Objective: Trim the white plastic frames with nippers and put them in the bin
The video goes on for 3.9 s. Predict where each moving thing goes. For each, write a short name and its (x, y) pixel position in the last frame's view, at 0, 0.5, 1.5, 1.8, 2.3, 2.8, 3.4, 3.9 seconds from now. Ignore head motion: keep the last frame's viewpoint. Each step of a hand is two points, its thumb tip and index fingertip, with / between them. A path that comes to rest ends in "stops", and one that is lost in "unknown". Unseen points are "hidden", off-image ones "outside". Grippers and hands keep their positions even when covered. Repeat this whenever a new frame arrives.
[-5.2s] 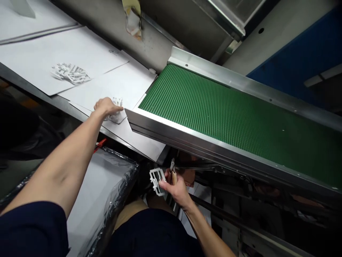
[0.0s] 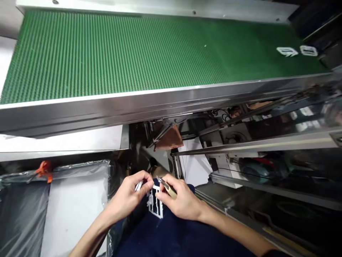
nippers with tan handles: (167, 188) (165, 191) (173, 180) (173, 178) (181, 167) (176, 170) (170, 172) (169, 164)
white plastic frame: (156, 201) (156, 203) (158, 205) (160, 206) (156, 199) (150, 194) (148, 195) (147, 190)
bunch of white plastic frames: (139, 186) (141, 190) (144, 187) (147, 187) (146, 188) (136, 206) (134, 208) (134, 205)
left hand: (154, 180)/(152, 186) (155, 184)/(155, 190) (157, 182)/(153, 190) (159, 182)/(156, 190) (165, 193)/(156, 186) (150, 187)/(155, 174) (144, 186)/(155, 179) (142, 181)/(152, 173)
right hand: (160, 193)/(164, 191) (158, 197)/(162, 193) (179, 180)/(176, 176) (182, 175)/(182, 175) (180, 174)/(188, 172) (176, 174)/(177, 171) (171, 175)/(172, 169) (167, 168)/(173, 169)

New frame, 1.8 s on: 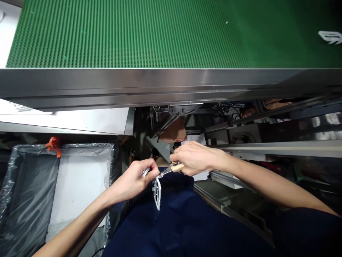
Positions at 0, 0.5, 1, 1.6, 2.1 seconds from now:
nippers with tan handles: (173, 168) (182, 158) (177, 161) (171, 162) (171, 154)
white plastic frame: (157, 193) (154, 185) (149, 180) (147, 180) (145, 175)
bunch of white plastic frames: (146, 172) (145, 173) (134, 189) (131, 191) (132, 187)
left hand: (159, 170)/(155, 177) (163, 180)/(155, 174) (149, 173)/(155, 162) (144, 171)/(155, 167) (141, 166)/(153, 160)
right hand: (183, 166)/(183, 166) (181, 165)/(190, 165) (177, 165)/(178, 162) (172, 164)/(173, 159) (169, 157)/(174, 159)

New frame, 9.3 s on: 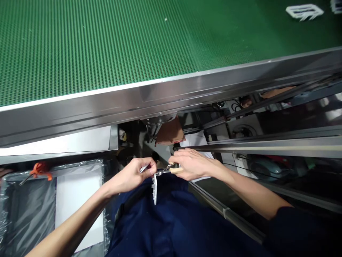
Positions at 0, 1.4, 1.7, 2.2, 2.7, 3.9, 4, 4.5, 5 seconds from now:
nippers with tan handles: (172, 169) (171, 166) (167, 168) (166, 169) (171, 160) (146, 172) (150, 170) (154, 168) (144, 171)
white plastic frame: (154, 188) (139, 184) (138, 187) (136, 188) (136, 180) (134, 170) (136, 173) (136, 172) (126, 175)
bunch of white plastic frames: (144, 169) (128, 194) (126, 200) (125, 200) (126, 197) (124, 187) (121, 193) (110, 200) (107, 207)
left hand: (156, 170)/(151, 176) (140, 166)/(151, 164) (139, 170)/(150, 169) (138, 172)/(150, 169) (133, 164)/(144, 159) (134, 161)/(135, 154) (130, 161)/(134, 156) (117, 168)/(123, 161) (109, 180)/(117, 161)
right hand: (175, 172)/(173, 167) (170, 170)/(171, 166) (165, 171)/(166, 164) (165, 172)/(169, 168) (163, 164)/(170, 170) (134, 185)/(142, 180) (139, 182)/(142, 180) (150, 170)/(145, 176) (140, 169)/(135, 180)

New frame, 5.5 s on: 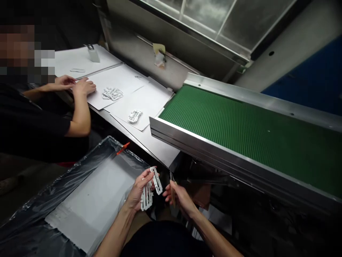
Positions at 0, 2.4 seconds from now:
nippers with tan handles: (173, 188) (156, 146)
white plastic frame: (157, 181) (69, 215)
bunch of white plastic frames: (146, 196) (64, 214)
left hand: (154, 172)/(156, 167) (75, 206)/(78, 209)
right hand: (172, 180)/(167, 188) (152, 148)/(158, 142)

